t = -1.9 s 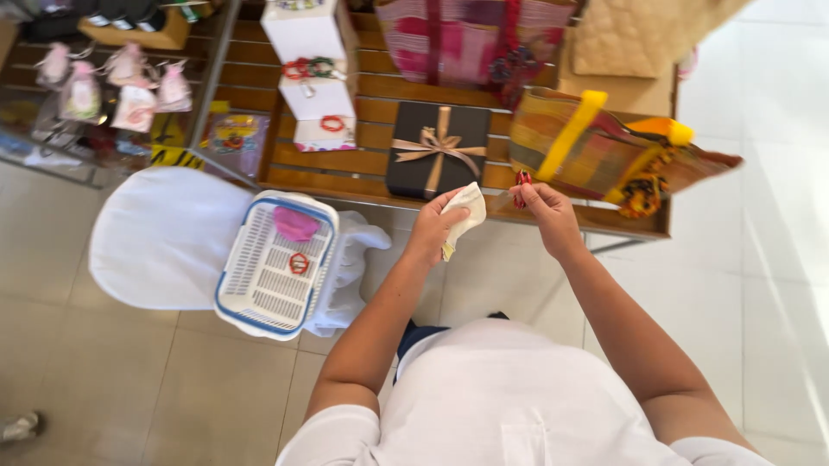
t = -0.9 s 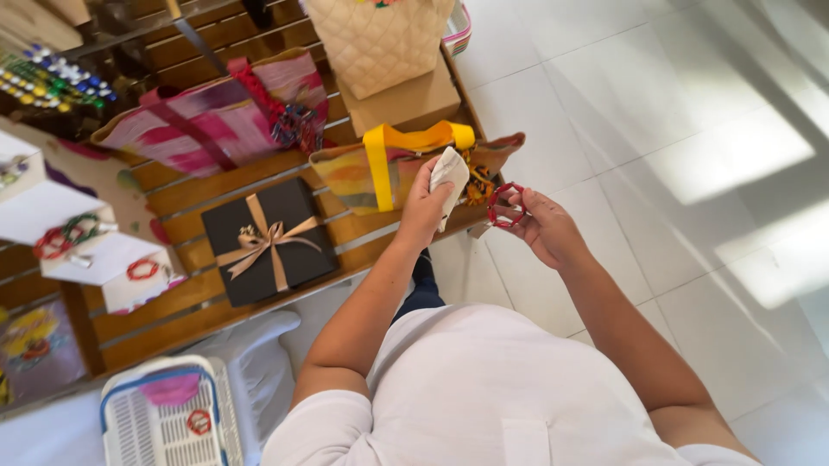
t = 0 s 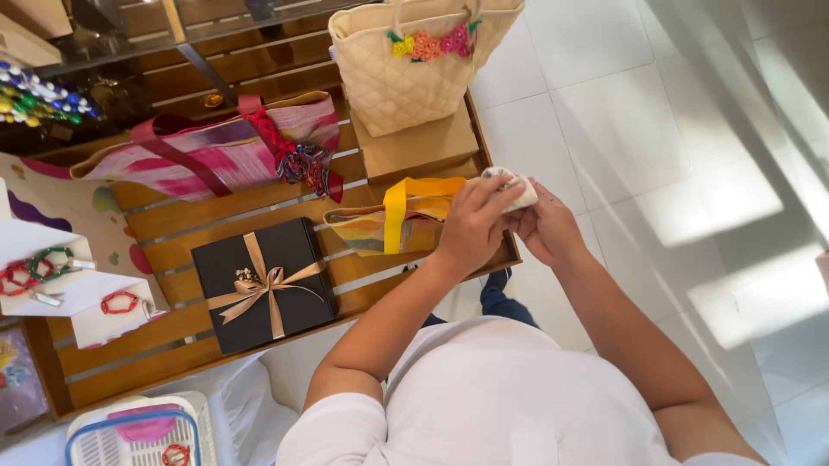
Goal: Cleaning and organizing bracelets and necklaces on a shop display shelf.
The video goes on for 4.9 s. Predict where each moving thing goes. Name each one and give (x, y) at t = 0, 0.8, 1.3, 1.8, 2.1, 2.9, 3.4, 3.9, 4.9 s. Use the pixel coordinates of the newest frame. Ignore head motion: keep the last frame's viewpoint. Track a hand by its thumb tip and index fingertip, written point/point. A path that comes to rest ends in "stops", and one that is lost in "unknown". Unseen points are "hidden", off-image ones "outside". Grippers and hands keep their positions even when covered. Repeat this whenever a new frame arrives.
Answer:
white cleaning cloth: (513, 190) (604, 174) (662, 177) (656, 167) (585, 183) (520, 159) (564, 147) (640, 160) (704, 152)
dark red bead bracelet: (516, 211) (615, 150) (679, 137) (659, 127) (640, 107) (589, 147) (590, 133) (625, 129) (652, 179)
left hand: (505, 207)/(526, 186) (588, 195)/(626, 175) (647, 201)/(689, 185) (640, 190)/(683, 175) (568, 205)/(604, 186) (526, 159)/(517, 140) (572, 156)/(561, 133) (636, 174)/(656, 141) (682, 176)/(716, 143)
right hand: (538, 181)/(519, 188) (655, 128)/(632, 139) (721, 120)/(688, 118) (694, 118)/(670, 108) (677, 96)/(654, 89) (602, 127)/(581, 116) (606, 125)/(591, 118) (654, 123)/(623, 108) (669, 146)/(640, 150)

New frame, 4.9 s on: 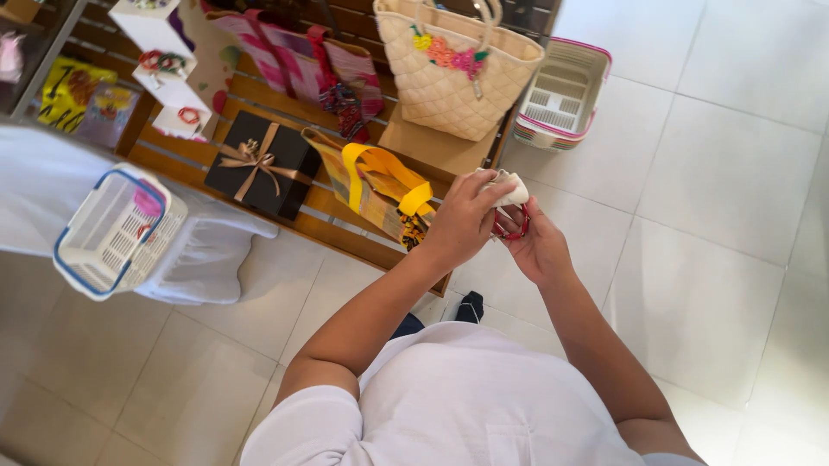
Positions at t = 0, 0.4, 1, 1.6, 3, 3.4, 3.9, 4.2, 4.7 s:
white cleaning cloth: (510, 192) (425, 213) (224, 246) (214, 247) (180, 132) (173, 123) (178, 121) (183, 130) (153, 186)
dark red bead bracelet: (510, 221) (443, 212) (234, 252) (162, 230) (177, 115) (184, 100) (197, 99) (194, 93) (175, 91)
orange-red bead bracelet: (143, 233) (143, 233) (143, 233) (143, 233) (143, 233) (143, 233) (143, 233) (143, 233) (166, 219)
left hand: (491, 205)/(517, 186) (412, 225)/(429, 208) (226, 265)/(223, 241) (210, 250)/(208, 234) (172, 130)/(175, 127) (166, 121)/(169, 120) (172, 118)/(174, 115) (175, 128)/(177, 126) (147, 184)/(144, 185)
right hand: (536, 200)/(513, 191) (463, 195)/(455, 180) (261, 244)/(247, 225) (194, 222)/(188, 218) (198, 118)/(206, 117) (203, 100)/(210, 102) (213, 102)/(224, 101) (216, 101)/(225, 94) (193, 144)/(193, 140)

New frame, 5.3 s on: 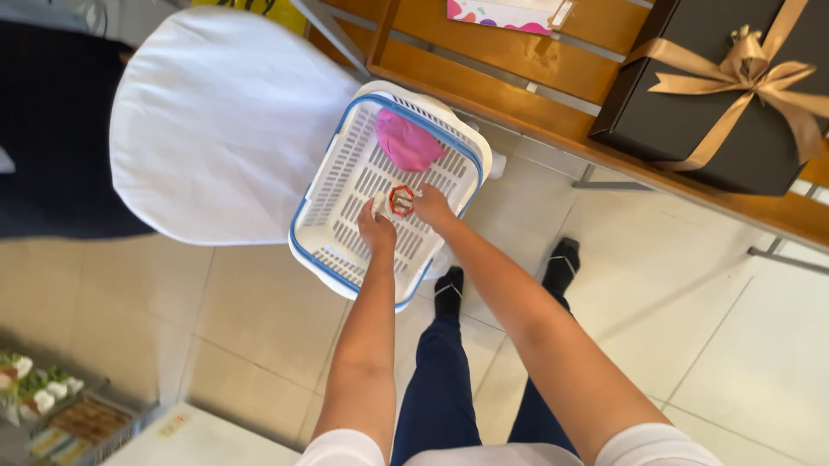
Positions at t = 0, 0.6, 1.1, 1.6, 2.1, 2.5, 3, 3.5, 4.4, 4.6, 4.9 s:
white cleaning cloth: (380, 207) (379, 191) (589, 262) outside outside outside outside outside outside outside outside
orange-red bead bracelet: (402, 201) (395, 176) (623, 250) outside outside outside outside outside outside outside outside
left hand: (378, 216)/(375, 200) (390, 200)/(383, 180) (584, 272)/(597, 238) outside outside outside outside outside outside outside outside
right hand: (413, 198)/(421, 185) (382, 192)/(389, 192) (619, 278)/(619, 267) outside outside outside outside outside outside outside outside

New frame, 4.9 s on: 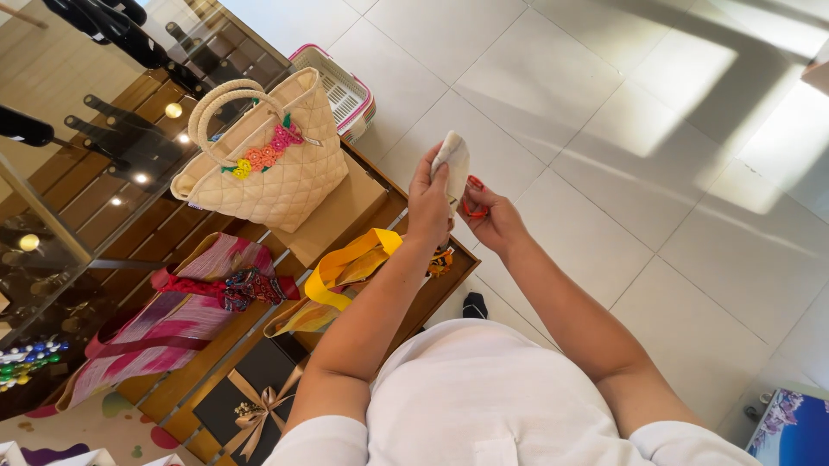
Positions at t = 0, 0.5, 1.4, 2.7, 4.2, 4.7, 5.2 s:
white cleaning cloth: (452, 166) (444, 177) (460, 173) (476, 230) (495, 191) (476, 197) (423, 214)
orange-red bead bracelet: (473, 199) (474, 184) (486, 187) (480, 210) (519, 207) (512, 207) (451, 209)
left hand: (441, 169)/(439, 143) (429, 175)/(453, 170) (453, 185)/(475, 169) (477, 204)/(484, 191) (478, 200)/(507, 191) (456, 216)/(478, 191) (421, 230)/(419, 202)
right hand: (473, 191)/(470, 178) (481, 181)/(476, 160) (503, 165)/(488, 156) (471, 203)/(462, 190) (531, 192)/(512, 182) (517, 193)/(514, 172) (442, 201)/(438, 177)

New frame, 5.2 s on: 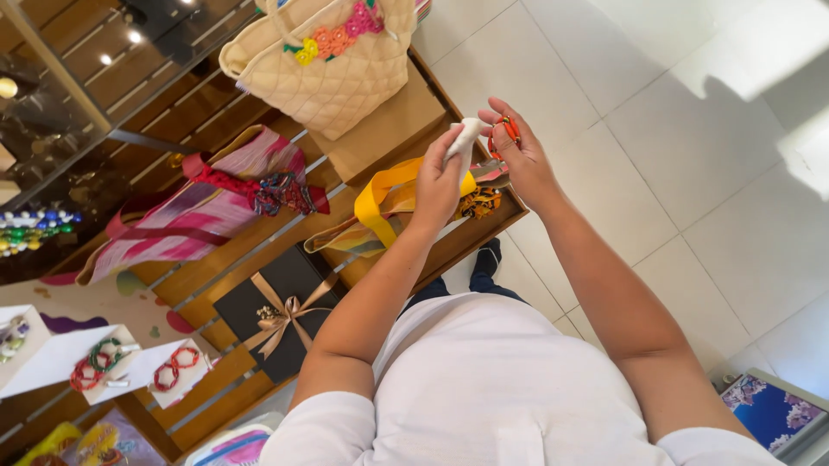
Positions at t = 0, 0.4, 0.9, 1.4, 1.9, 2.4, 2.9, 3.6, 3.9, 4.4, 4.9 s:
white cleaning cloth: (465, 140) (455, 154) (449, 156) (404, 178) (341, 197) (355, 213) (370, 168) (528, 70) (556, 41) (546, 66) (568, 25)
orange-red bead bracelet: (503, 137) (502, 144) (479, 159) (420, 182) (394, 205) (393, 180) (413, 133) (536, 57) (566, 32) (596, 39) outside
left hand: (459, 158)/(463, 125) (448, 177)/(453, 148) (441, 190)/(445, 156) (396, 182)/(386, 160) (346, 219)/(336, 193) (353, 230)/(353, 202) (375, 177)/(351, 152) (526, 101)/(535, 59) (557, 72)/(574, 26) (542, 62)/(530, 42) (563, 20)/(546, 9)
right hand: (497, 126)/(494, 98) (509, 125)/(498, 100) (490, 131)/(473, 116) (417, 175)/(415, 156) (394, 195)/(387, 184) (400, 166)/(382, 166) (420, 131)/(408, 110) (547, 34)/(534, 38) (569, 7)/(556, 4) (605, 39)/(578, 22) outside

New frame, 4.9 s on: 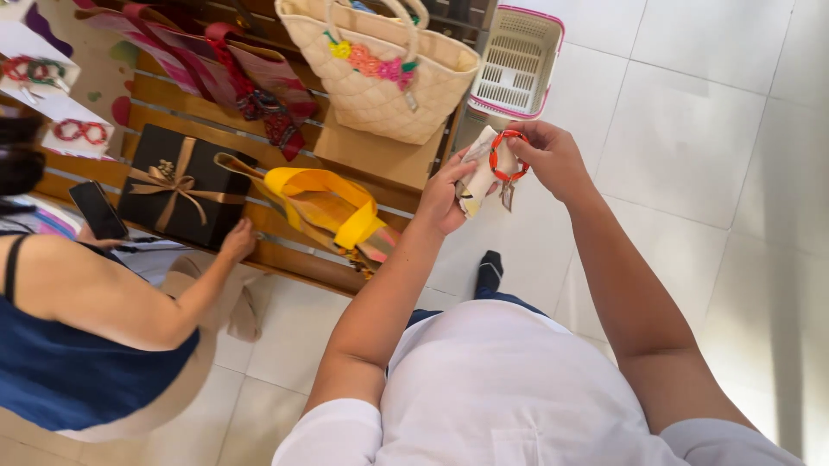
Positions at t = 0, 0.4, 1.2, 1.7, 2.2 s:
white cleaning cloth: (479, 168) (490, 113) (530, 83) (478, 58) outside
orange-red bead bracelet: (509, 155) (559, 122) (542, 99) (523, 45) outside
left hand: (473, 161)/(477, 145) (484, 118)/(480, 94) (523, 107)/(553, 87) (469, 48)/(470, 29) outside
right hand: (507, 142)/(507, 129) (567, 106)/(561, 100) (557, 82)/(536, 69) (542, 20)/(525, 10) outside

